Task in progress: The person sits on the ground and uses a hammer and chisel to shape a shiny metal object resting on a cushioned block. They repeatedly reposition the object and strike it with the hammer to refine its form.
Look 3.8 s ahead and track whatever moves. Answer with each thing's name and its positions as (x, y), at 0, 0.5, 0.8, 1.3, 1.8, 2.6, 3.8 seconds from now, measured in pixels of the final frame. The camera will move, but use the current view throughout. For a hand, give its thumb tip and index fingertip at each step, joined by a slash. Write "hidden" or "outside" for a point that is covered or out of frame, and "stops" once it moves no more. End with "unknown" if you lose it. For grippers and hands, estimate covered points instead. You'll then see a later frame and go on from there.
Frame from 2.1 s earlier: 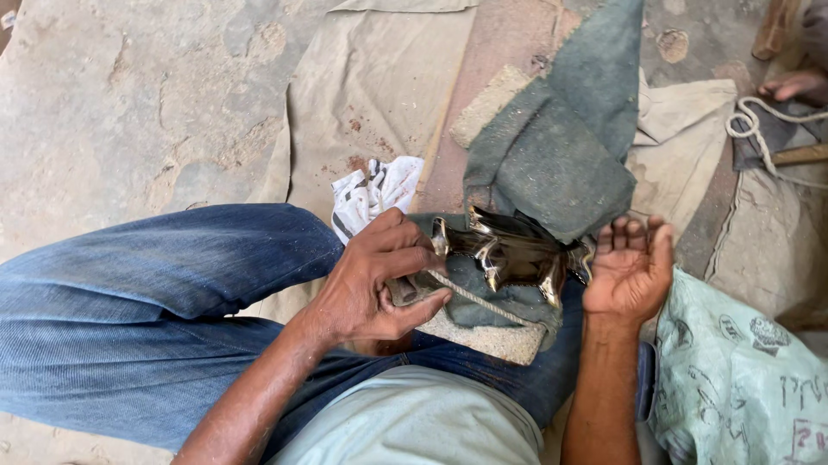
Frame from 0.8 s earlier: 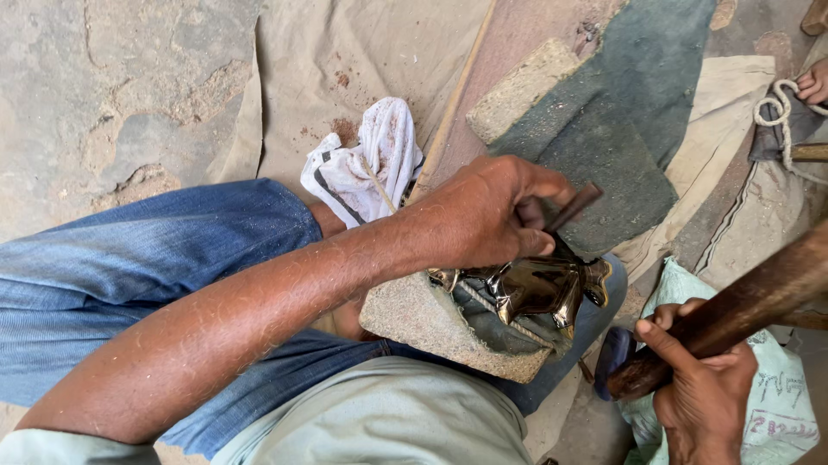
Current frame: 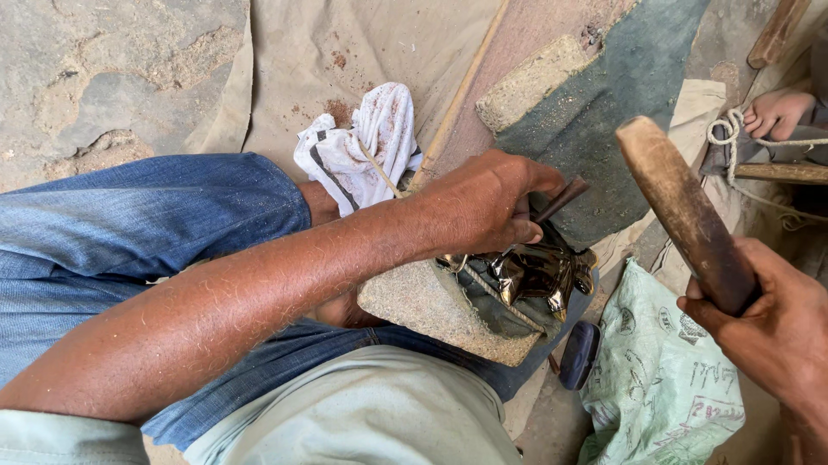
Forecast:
small metal chisel: (558, 203) (540, 201) (540, 199) (554, 214) (557, 222) (555, 254) (543, 267)
wooden mallet stick: (686, 213) (750, 176) (704, 165) (716, 205) (743, 228) (820, 359) (807, 452)
left hand: (539, 238)/(557, 192) (530, 240)/(527, 218) (525, 241)/(522, 218) (536, 250)/(552, 206) (538, 258)/(535, 225) (536, 285)/(551, 250) (529, 299)/(529, 263)
right hand: (682, 305)/(698, 274) (714, 295)/(714, 248) (714, 277)/(713, 250) (724, 291)/(734, 274) (742, 311)/(752, 262) (777, 327)/(784, 318) (730, 408)/(752, 404)

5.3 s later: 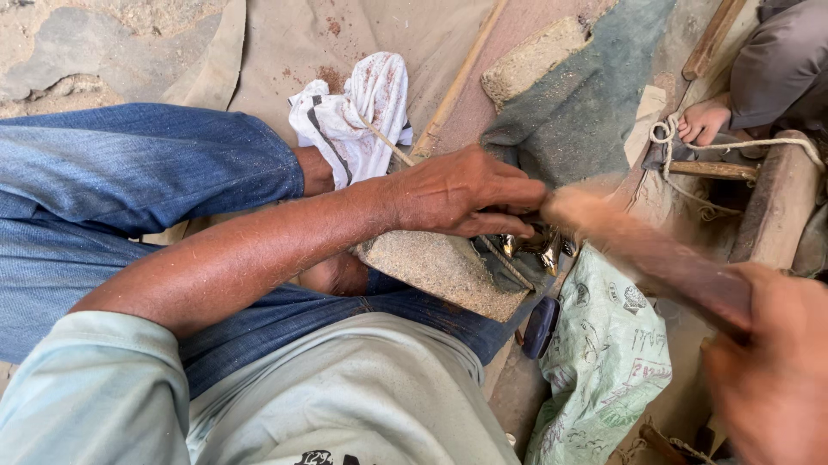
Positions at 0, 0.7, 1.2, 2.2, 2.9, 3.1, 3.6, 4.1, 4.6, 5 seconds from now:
shiny brass ornament: (537, 242) (537, 242) (579, 241) (544, 237) (476, 178) (535, 184) (615, 242) (572, 253) (581, 235) (580, 226)
small metal chisel: hidden hidden hidden hidden (377, 112) (420, 167) (492, 369) hidden hidden hidden
wooden mallet stick: (653, 258) (502, 332) stops
left hand: (532, 239)/(538, 208) (465, 210)/(454, 165) (488, 249)/(512, 207) (422, 283)/(462, 261) (412, 114)/(389, 132) (466, 157)/(446, 162) (504, 340)/(524, 303) (536, 329)/(506, 324) (498, 329)/(493, 314) (484, 317)/(485, 304)
right hand: (724, 326)/(754, 284) (556, 302)/(562, 285) (570, 280)/(603, 262) (576, 294)/(586, 280) (604, 321)/(604, 308) (609, 324)/(607, 313) (577, 285)/(585, 272) (547, 265)/(544, 249) (554, 224)/(557, 212) (550, 190)/(552, 176)

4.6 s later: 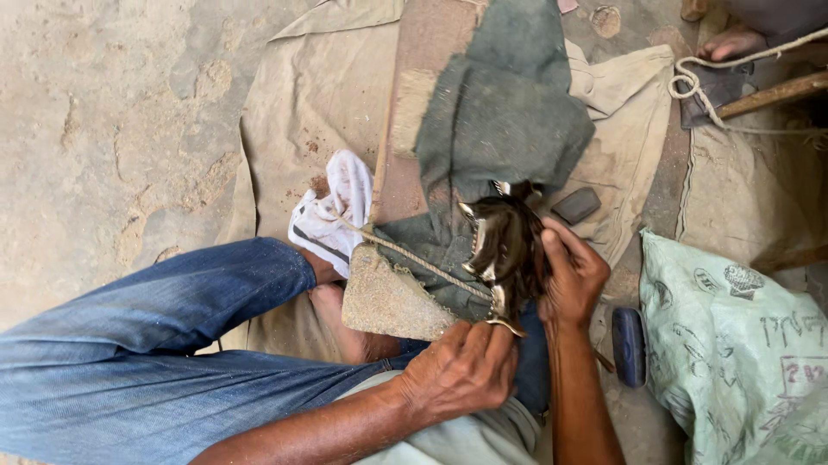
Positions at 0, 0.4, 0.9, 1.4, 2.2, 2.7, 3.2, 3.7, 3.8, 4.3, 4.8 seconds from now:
shiny brass ornament: (507, 248) (498, 240) (498, 229) (496, 218) (512, 226) stops
small metal chisel: hidden hidden hidden (428, 287) (479, 221) (539, 209) (547, 207) (542, 217) (544, 222) (526, 211) (543, 223)
wooden mallet stick: (500, 369) (500, 369) (500, 369) (531, 351) (583, 322) (694, 311) (703, 233) (666, 216) (652, 207) (717, 200) (654, 264)
left hand: (495, 366)/(484, 351) (479, 356)/(474, 342) (485, 346)/(495, 320) (409, 309)/(428, 276) (486, 255)/(494, 226) (527, 239)/(542, 200) (529, 236)/(551, 193) (531, 238)/(549, 198) (521, 246)/(546, 206) (520, 237)/(533, 189) (521, 247)/(548, 209)
right hand: (547, 234)/(551, 220) (523, 203)/(521, 189) (528, 172)/(524, 161) (483, 214)/(485, 201) (569, 313)/(585, 280) (614, 341)/(657, 314) (639, 290)/(662, 263) (652, 281)/(678, 262) (663, 283)/(691, 264) (678, 276)/(700, 252) (667, 336)/(693, 319)

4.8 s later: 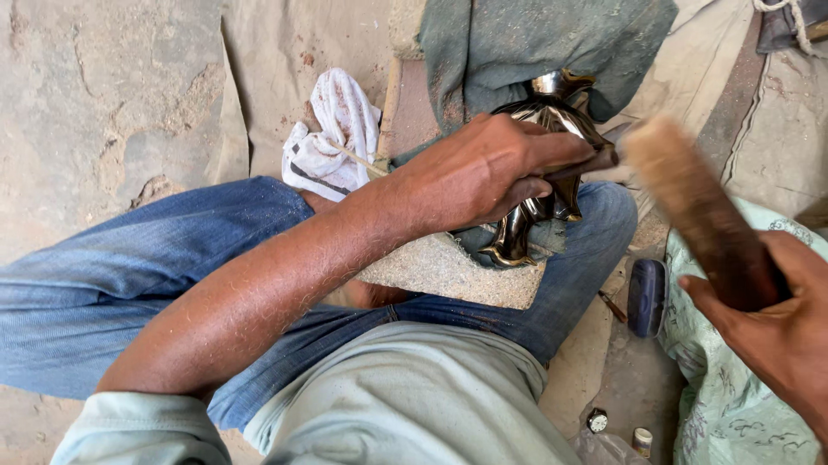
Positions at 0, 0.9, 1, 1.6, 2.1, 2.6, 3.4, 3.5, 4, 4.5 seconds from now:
small metal chisel: (582, 164) (569, 178) (571, 179) (540, 180) (547, 207) (533, 216) (516, 204) (513, 218) (451, 167) (518, 133)
wooden mallet stick: (705, 217) (774, 307) (699, 234) (783, 211) (777, 347) (788, 287) (732, 335) (613, 282) (689, 259) (691, 207)
left hand: (551, 193)/(592, 146) (539, 204)/(582, 152) (537, 204)/(580, 154) (520, 210)/(552, 165) (518, 222)/(561, 194) (506, 216)/(537, 195) (494, 220)/(516, 190) (488, 226)/(514, 203) (455, 197)/(455, 162) (527, 172)/(519, 144)
right hand: (696, 294)/(731, 277) (748, 279)/(772, 282) (713, 318)/(746, 321) (746, 276)/(776, 275) (742, 296)/(766, 306) (751, 302)/(784, 297) (732, 310)/(754, 310) (746, 312)/(768, 310) (656, 274)/(683, 278) (590, 240)/(613, 223)

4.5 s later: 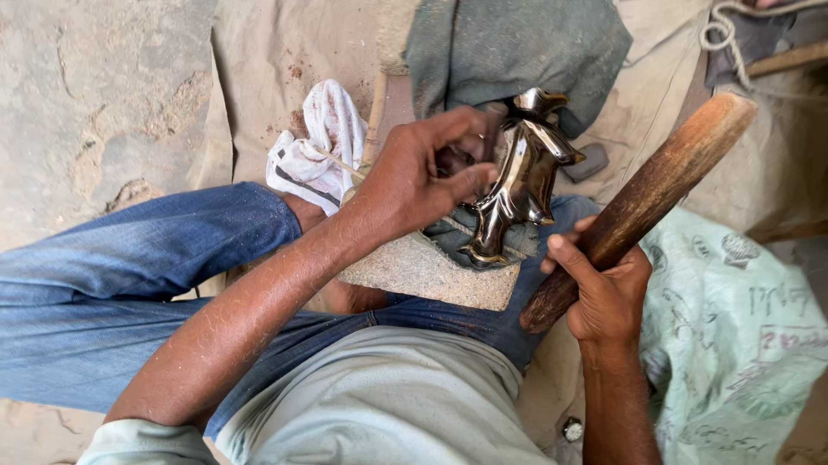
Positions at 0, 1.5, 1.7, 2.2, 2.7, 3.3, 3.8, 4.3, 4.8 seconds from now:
shiny brass ornament: (520, 174) (491, 121) (493, 139) (484, 109) (560, 124) stops
small metal chisel: (489, 139) (442, 86) (440, 87) (435, 89) (525, 56) (543, 68) (542, 69) (559, 92) (561, 109)
wooden mallet stick: (640, 209) (491, 56) (540, 17) (561, 65) (684, 159) (642, 123) (701, 88) (666, 122) (659, 164)
left hand: (497, 176)/(489, 150) (451, 117)/(453, 72) (477, 134)/(488, 94) (420, 114)/(447, 78) (525, 96)/(526, 73) (531, 98)/(538, 68) (528, 105)/(536, 70) (539, 116)/(558, 85) (537, 126)/(561, 97)
right hand: (557, 244)/(577, 228) (501, 135)/(509, 88) (546, 102)/(557, 65) (554, 139)/(578, 108) (624, 212)/(649, 168) (637, 193)/(666, 125) (651, 160)/(668, 96) (638, 187)/(672, 151) (597, 220)/(618, 199)

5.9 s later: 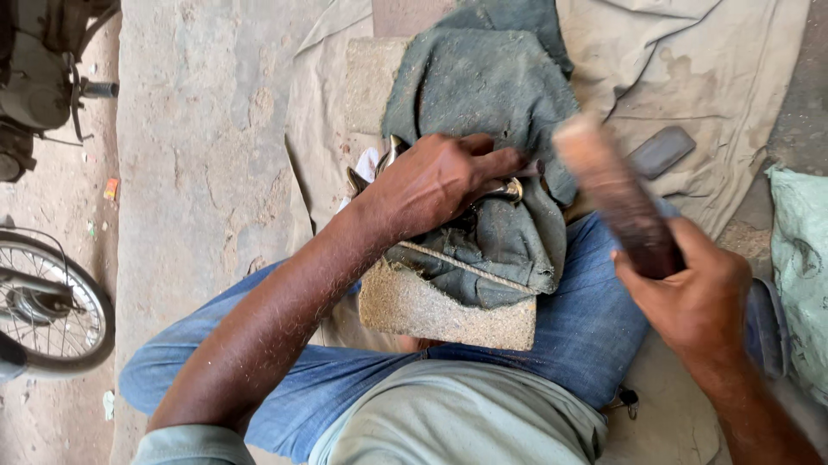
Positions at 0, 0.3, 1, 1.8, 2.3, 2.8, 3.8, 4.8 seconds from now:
small metal chisel: (524, 171) (517, 163) (471, 113) (490, 106) (486, 105) (482, 104) (479, 105) (311, 174)
wooden mallet stick: (621, 198) (747, 237) (737, 177) (641, 124) (660, 75) (652, 74) (717, 42) (579, 347)
left hand: (497, 179)/(520, 157) (505, 185)/(521, 157) (482, 140)/(462, 128) (490, 138)/(489, 99) (489, 137)/(483, 105) (487, 133)/(481, 91) (485, 134)/(471, 108) (337, 184)/(323, 171)
right hand: (626, 253)/(648, 240) (644, 247)/(659, 246) (667, 253)/(698, 220) (696, 192)/(702, 110) (699, 169)/(720, 102) (706, 152)/(703, 76) (689, 123)/(733, 40) (561, 379)/(583, 310)

